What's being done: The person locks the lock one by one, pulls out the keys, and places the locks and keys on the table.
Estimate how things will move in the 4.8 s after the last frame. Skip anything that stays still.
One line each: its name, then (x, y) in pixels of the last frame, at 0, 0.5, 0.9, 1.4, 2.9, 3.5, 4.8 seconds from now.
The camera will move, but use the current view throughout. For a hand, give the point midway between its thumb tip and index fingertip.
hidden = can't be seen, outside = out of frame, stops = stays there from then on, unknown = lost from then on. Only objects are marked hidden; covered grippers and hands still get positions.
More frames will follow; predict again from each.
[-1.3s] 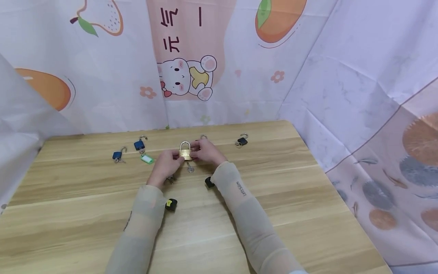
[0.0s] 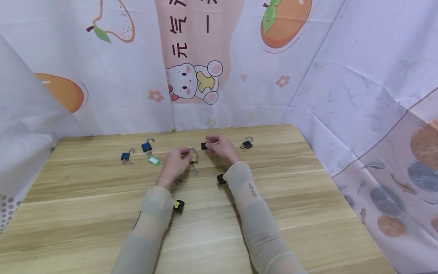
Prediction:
left hand: (194, 152) (206, 146) stops

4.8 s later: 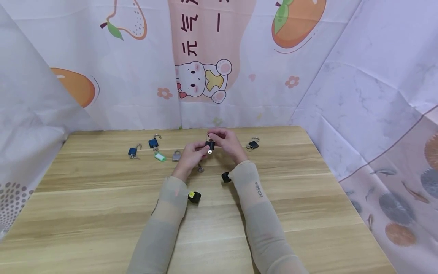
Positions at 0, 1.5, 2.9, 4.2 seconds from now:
left hand: (213, 146) (213, 146) (212, 145) (206, 139)

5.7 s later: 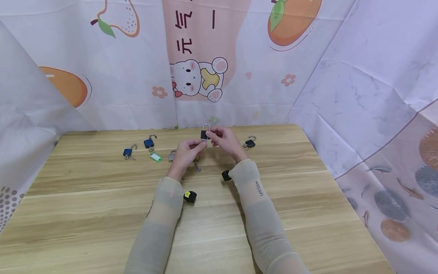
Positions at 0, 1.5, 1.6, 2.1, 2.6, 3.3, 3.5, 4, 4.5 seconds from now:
small black padlock: (205, 133) (211, 128) (210, 128) (209, 131) (208, 132) (207, 134) (207, 134) (207, 140) (207, 144)
small silver key: (205, 142) (206, 147) (207, 149) hidden hidden hidden hidden (207, 166) (207, 166)
left hand: (209, 143) (210, 150) (210, 153) (210, 167) (208, 167) (209, 169) (209, 167) (207, 145) (209, 148)
right hand: (210, 133) (215, 128) (215, 128) (213, 131) (212, 133) (211, 134) (211, 135) (211, 140) (211, 145)

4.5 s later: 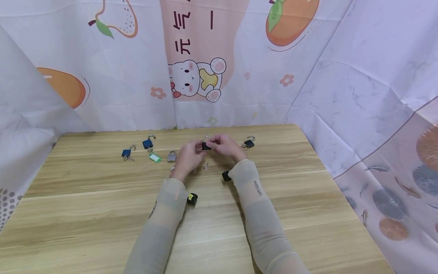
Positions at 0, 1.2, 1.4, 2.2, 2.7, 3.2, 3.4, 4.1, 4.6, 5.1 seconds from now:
left hand: (208, 148) (210, 153) (209, 152) (202, 147) (166, 142) (144, 143) (143, 144) (144, 144) (147, 147) (149, 148)
right hand: (210, 146) (213, 152) (214, 152) (212, 145) (191, 138) (164, 138) (157, 141) (152, 143) stops

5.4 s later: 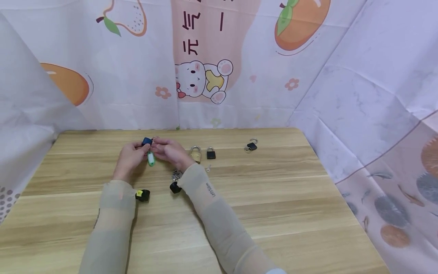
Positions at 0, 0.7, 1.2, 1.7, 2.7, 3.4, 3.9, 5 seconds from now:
larger blue padlock: (147, 142) (173, 136) (196, 137) (200, 139) (198, 138) (199, 140) (200, 142) (203, 140)
key with green tag: (151, 158) (174, 155) (197, 155) (198, 157) (195, 156) (196, 159) (197, 160) (201, 160)
left hand: (150, 144) (177, 138) (201, 140) (205, 142) (203, 139) (204, 143) (205, 145) (206, 149)
right hand: (156, 143) (188, 130) (202, 125) (205, 127) (205, 128) (204, 131) (205, 133) (206, 130)

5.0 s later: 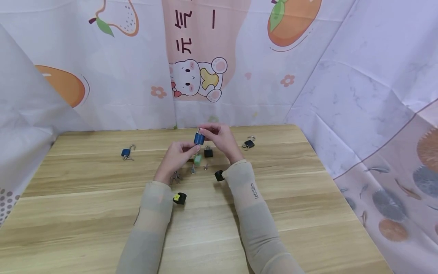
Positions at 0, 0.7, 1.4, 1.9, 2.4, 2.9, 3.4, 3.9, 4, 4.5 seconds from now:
larger blue padlock: (199, 139) (195, 132) (195, 132) (195, 132) (204, 123) (201, 125) (192, 131) (184, 135) (183, 135) (179, 138)
key with green tag: (197, 158) (197, 151) (197, 152) (195, 152) (197, 154) (173, 161) (156, 176) stops
left hand: (203, 147) (198, 140) (199, 142) (199, 141) (201, 145) (178, 148) (159, 165) (159, 171) (159, 172) (158, 166)
right hand: (202, 128) (197, 131) (198, 131) (197, 131) (208, 122) (204, 125) (194, 130) (185, 134) (184, 135) (181, 137)

